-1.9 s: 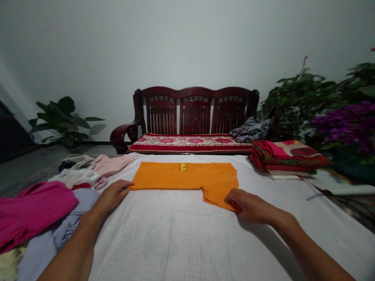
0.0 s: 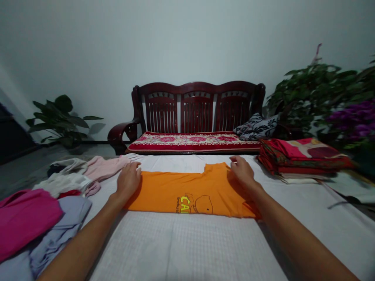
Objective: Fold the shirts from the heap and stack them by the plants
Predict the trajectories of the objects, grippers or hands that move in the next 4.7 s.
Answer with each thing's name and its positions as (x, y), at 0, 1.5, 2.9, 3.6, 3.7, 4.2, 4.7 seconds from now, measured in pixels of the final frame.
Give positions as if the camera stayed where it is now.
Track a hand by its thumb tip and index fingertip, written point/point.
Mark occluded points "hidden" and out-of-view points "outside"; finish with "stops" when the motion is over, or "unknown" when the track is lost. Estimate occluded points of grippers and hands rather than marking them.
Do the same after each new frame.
left hand: (141, 169)/(142, 165) (188, 175)/(191, 175) (181, 167)/(183, 167) (174, 175)/(176, 172) (173, 174)/(175, 173) (170, 168)/(171, 170) (162, 181)/(163, 174)
right hand: (232, 163)/(229, 159) (199, 187)/(196, 183) (198, 181)/(199, 175) (200, 181)/(200, 177) (199, 182)/(198, 178) (193, 189)/(190, 180) (194, 188)/(191, 180)

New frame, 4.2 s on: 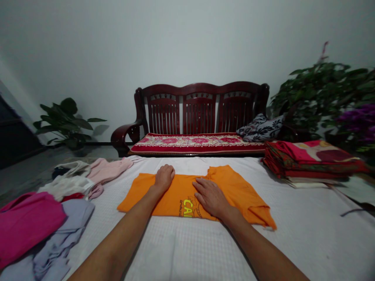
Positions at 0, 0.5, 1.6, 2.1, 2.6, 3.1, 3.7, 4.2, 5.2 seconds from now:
left hand: (173, 171)/(173, 173) (164, 184)/(165, 177) (165, 186)/(164, 177) (154, 185)/(154, 177) (234, 225)/(238, 223) (248, 235)/(252, 229) (252, 247)/(259, 236) (197, 180)/(201, 179) (150, 175)/(147, 176)
right hand: (196, 193)/(193, 184) (197, 192)/(194, 183) (201, 196)/(202, 183) (256, 191)/(252, 188) (262, 210)/(269, 212) (267, 211)/(265, 207) (257, 206)/(251, 201) (259, 200)/(253, 198) (241, 180)/(243, 175)

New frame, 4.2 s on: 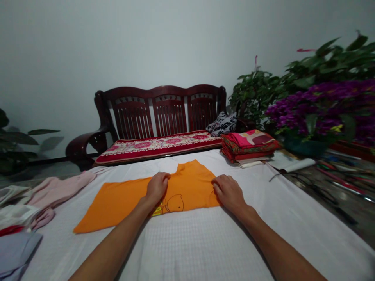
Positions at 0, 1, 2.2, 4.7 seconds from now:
orange T-shirt with yellow print: (164, 195) (164, 194) (159, 195) (170, 181)
left hand: (166, 178)/(171, 176) (117, 184)/(115, 185) (125, 184)/(127, 182) unknown
right hand: (216, 184)/(213, 182) (205, 170)/(207, 166) (193, 166)/(190, 163) (213, 172)/(215, 166)

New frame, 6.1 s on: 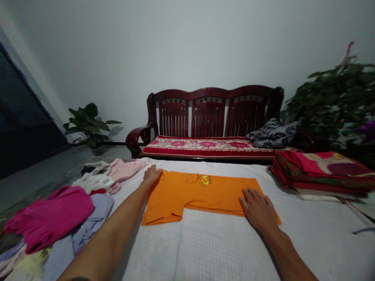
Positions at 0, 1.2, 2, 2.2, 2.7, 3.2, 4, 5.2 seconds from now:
left hand: (160, 169)/(155, 167) (182, 200)/(181, 195) (180, 199)/(186, 197) (182, 200)/(185, 203) (182, 196)/(182, 196) (181, 189)/(181, 191) (185, 203)/(188, 204) (179, 191)/(180, 191)
right hand: (243, 198)/(244, 189) (235, 197)/(234, 196) (195, 203)/(194, 204) (195, 202)/(195, 205) (193, 205)/(194, 206) (193, 206)/(194, 207) (210, 212)/(202, 210) (204, 212)/(197, 208)

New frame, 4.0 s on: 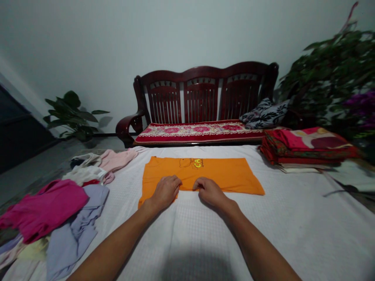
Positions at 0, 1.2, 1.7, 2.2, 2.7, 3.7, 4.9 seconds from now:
left hand: (179, 185)/(181, 186) (173, 175)/(174, 175) (172, 171)/(172, 173) (188, 187)/(190, 178) (195, 191)/(196, 186) (195, 189)/(195, 184) (211, 170)/(210, 171)
right hand: (203, 190)/(195, 190) (197, 191)/(190, 189) (193, 193)/(185, 189) (205, 187)/(197, 185) (255, 176)/(255, 176) (257, 179)/(257, 175) (231, 192)/(223, 189)

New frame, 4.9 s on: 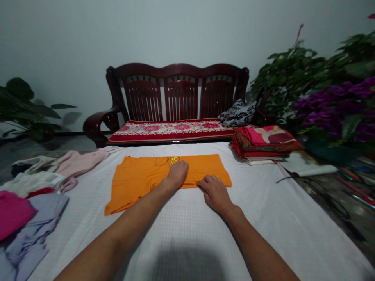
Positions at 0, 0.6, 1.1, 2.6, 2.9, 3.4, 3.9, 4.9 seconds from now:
left hand: (186, 167)/(186, 169) (189, 196)/(194, 189) (189, 198)/(195, 192) (162, 182)/(171, 178) (152, 177)/(156, 172) (148, 172)/(151, 167) (155, 163)/(156, 157) (184, 185)/(185, 186)
right hand: (203, 187)/(197, 185) (207, 182)/(200, 182) (192, 167)/(187, 165) (171, 164)/(164, 162) (172, 194)/(166, 183) (174, 199)/(167, 186) (174, 200)/(167, 186) (224, 176)/(228, 179)

